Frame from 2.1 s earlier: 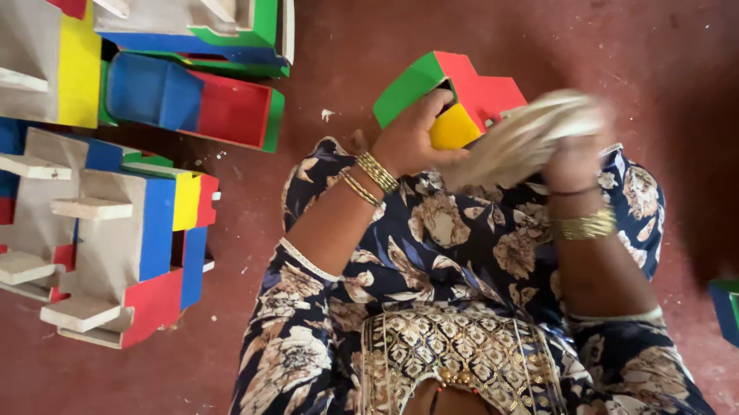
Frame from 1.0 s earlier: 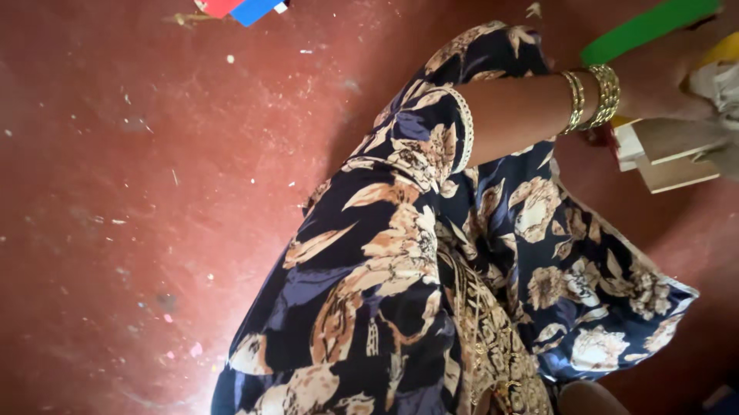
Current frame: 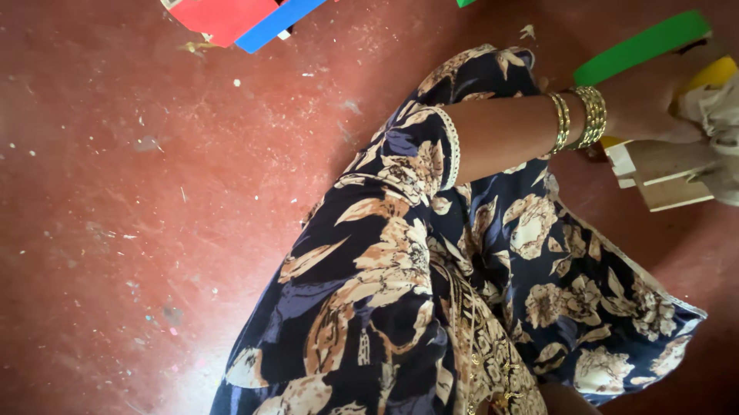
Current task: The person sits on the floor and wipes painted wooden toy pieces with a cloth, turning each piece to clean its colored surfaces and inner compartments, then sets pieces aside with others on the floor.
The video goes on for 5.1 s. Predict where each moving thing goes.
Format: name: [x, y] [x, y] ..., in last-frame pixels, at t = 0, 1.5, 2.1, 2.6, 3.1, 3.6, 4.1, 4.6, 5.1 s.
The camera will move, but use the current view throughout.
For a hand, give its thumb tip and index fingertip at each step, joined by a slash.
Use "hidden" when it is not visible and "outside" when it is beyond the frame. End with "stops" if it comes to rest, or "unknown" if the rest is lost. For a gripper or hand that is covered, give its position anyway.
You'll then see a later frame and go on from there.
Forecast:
red, yellow and green wooden toy truck: [670, 113] [637, 139] [622, 127] [615, 125] [613, 125] [623, 126] [659, 120] [661, 122] [631, 101]
crumpled beige cloth: [716, 124] [657, 184] [660, 186] [551, 177] [603, 162] [654, 221] [702, 147] [610, 175] [633, 180]
left hand: [712, 140]/outside [641, 129]/[653, 95] [617, 135]/[637, 89] [608, 115]/[627, 68] [604, 121]/[628, 66] [564, 139]/[619, 107] [574, 156]/[654, 109] [591, 131]/[652, 76] [618, 70]/[641, 32]
right hand: [532, 305]/[569, 288] [575, 199]/[574, 188] [591, 184]/[648, 171] [577, 189]/[578, 190] [562, 154]/[585, 147] [668, 233]/[704, 225] [660, 159]/[719, 144] [642, 162]/[643, 165] [659, 162]/[670, 171]

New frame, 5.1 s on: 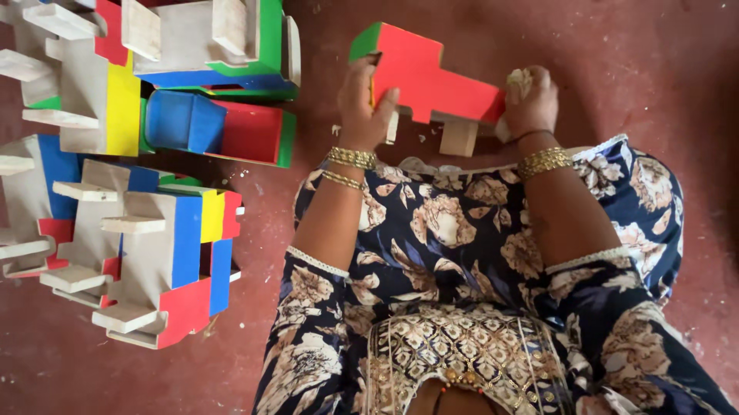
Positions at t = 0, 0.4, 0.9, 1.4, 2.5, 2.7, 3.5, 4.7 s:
red, yellow and green wooden toy truck: [425, 88] [436, 96] [429, 109] [426, 106] [481, 128] [492, 130] [485, 141] [444, 135]
crumpled beige cloth: [516, 92] [484, 73] [520, 77] [479, 91] [586, 85] [587, 62] [516, 93] [432, 118]
left hand: [397, 89]/[380, 66] [404, 98]/[389, 64] [396, 107]/[382, 72] [401, 110]/[390, 78] [462, 153]/[459, 90] [476, 164]/[448, 83] [454, 168]/[444, 96] [429, 151]/[426, 103]
right hand: [510, 70]/[527, 62] [478, 104]/[485, 73] [508, 89]/[509, 81] [477, 109]/[478, 96] [605, 56]/[614, 40] [557, 88]/[578, 65] [525, 86]/[509, 74] [438, 156]/[437, 125]

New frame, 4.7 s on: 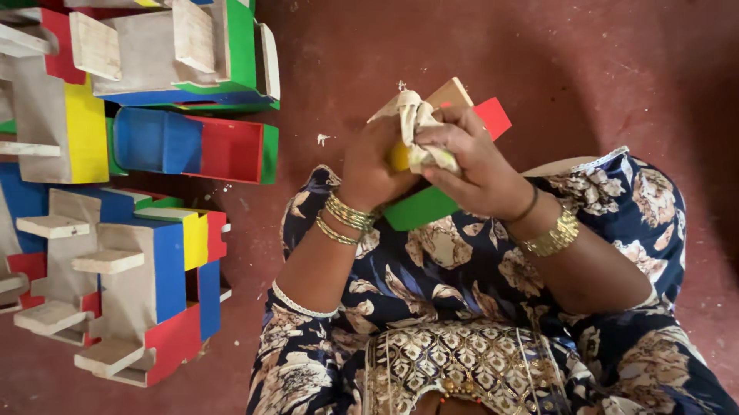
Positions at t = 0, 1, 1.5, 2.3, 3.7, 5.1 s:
red, yellow and green wooden toy truck: [436, 148] [434, 148] [445, 140] [440, 136] [442, 123] [444, 136]
crumpled beige cloth: [423, 133] [494, 100] [436, 121] [476, 135] [406, 112] [484, 151]
left hand: [421, 163]/[416, 114] [418, 158]/[419, 107] [423, 162]/[417, 111] [421, 155]/[411, 103] [415, 140]/[403, 98] [425, 153]/[410, 111]
right hand: [431, 172]/[429, 140] [500, 106]/[510, 75] [433, 166]/[440, 114] [458, 137]/[464, 115] [428, 146]/[422, 126] [446, 165]/[473, 128]

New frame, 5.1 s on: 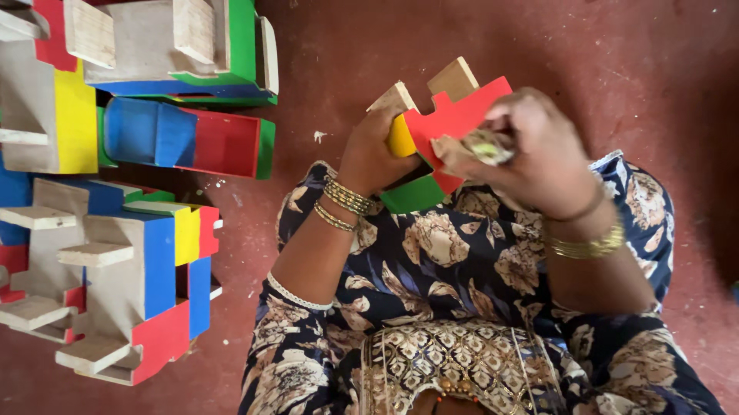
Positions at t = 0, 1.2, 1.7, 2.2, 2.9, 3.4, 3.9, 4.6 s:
red, yellow and green wooden toy truck: [441, 136] [439, 136] [428, 135] [435, 125] [418, 125] stops
crumpled beige cloth: [483, 150] [441, 135] [471, 117] [508, 87] [473, 84] [435, 77] [491, 85] [486, 88]
left hand: [422, 152]/[409, 111] [416, 156]/[404, 114] [414, 151]/[400, 115] [398, 131]/[389, 91] [375, 101]/[370, 94] [376, 102]/[369, 91] [376, 104]/[368, 90] [373, 95]/[365, 88]
right hand: [444, 163]/[473, 127] [429, 135]/[434, 128] [460, 113]/[465, 103] [503, 57]/[512, 54] [491, 52]/[498, 51] [462, 74]/[463, 81] [492, 53]/[500, 62] [490, 51]/[495, 61]

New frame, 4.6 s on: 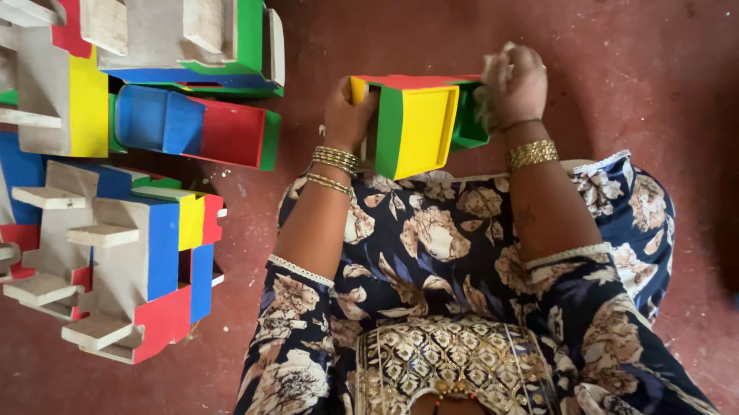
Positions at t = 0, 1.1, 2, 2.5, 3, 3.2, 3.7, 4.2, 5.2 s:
red, yellow and green wooden toy truck: [421, 121] [417, 112] [423, 107] [432, 114] [429, 115] [428, 113] [430, 116] [437, 120] [436, 123]
crumpled beige cloth: [492, 86] [453, 89] [462, 110] [435, 143] [468, 109] [444, 124] [494, 102] hidden hidden
left hand: [378, 91]/[372, 83] [383, 81]/[376, 77] [385, 90]/[376, 75] [388, 90]/[380, 71] [390, 94]/[383, 72] [387, 93]/[382, 73] [392, 96]/[382, 72] [400, 110]/[386, 77] [395, 111]/[384, 77]
right hand: [497, 50]/[502, 60] [450, 109]/[449, 89] [463, 127]/[460, 108] [430, 162]/[432, 141] [462, 130]/[465, 119] [427, 159]/[426, 154] [502, 106]/[506, 86] [461, 103]/[464, 87] [468, 93]/[458, 85]

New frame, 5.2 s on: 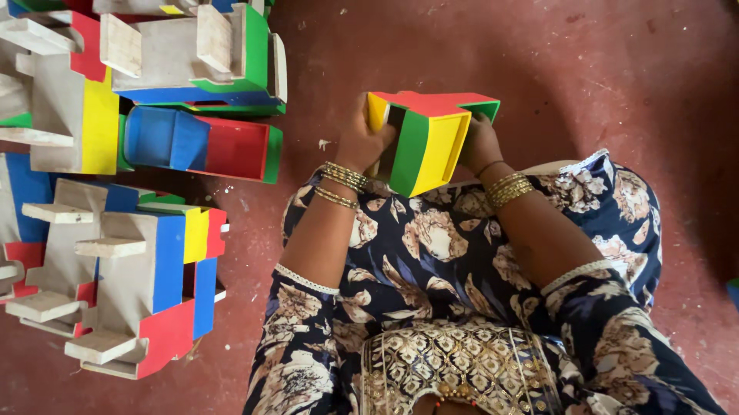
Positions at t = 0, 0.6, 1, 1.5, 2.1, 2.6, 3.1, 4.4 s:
red, yellow and green wooden toy truck: [430, 136] [431, 135] [428, 135] [423, 134] [418, 120] [512, 147] [718, 227] outside
crumpled beige cloth: hidden hidden hidden hidden [472, 157] [538, 229] outside hidden
left hand: [390, 126]/[378, 95] [393, 126]/[372, 91] [388, 124]/[372, 91] [381, 123]/[371, 91] [370, 118]/[366, 94] [441, 183]/[425, 148] [457, 213]/[459, 188] [454, 224]/[459, 207]
right hand: [458, 108]/[448, 101] [441, 137]/[443, 116] [453, 128]/[449, 114] [457, 147]/[452, 141] [470, 156]/[463, 132] [528, 198]/[529, 182] outside outside

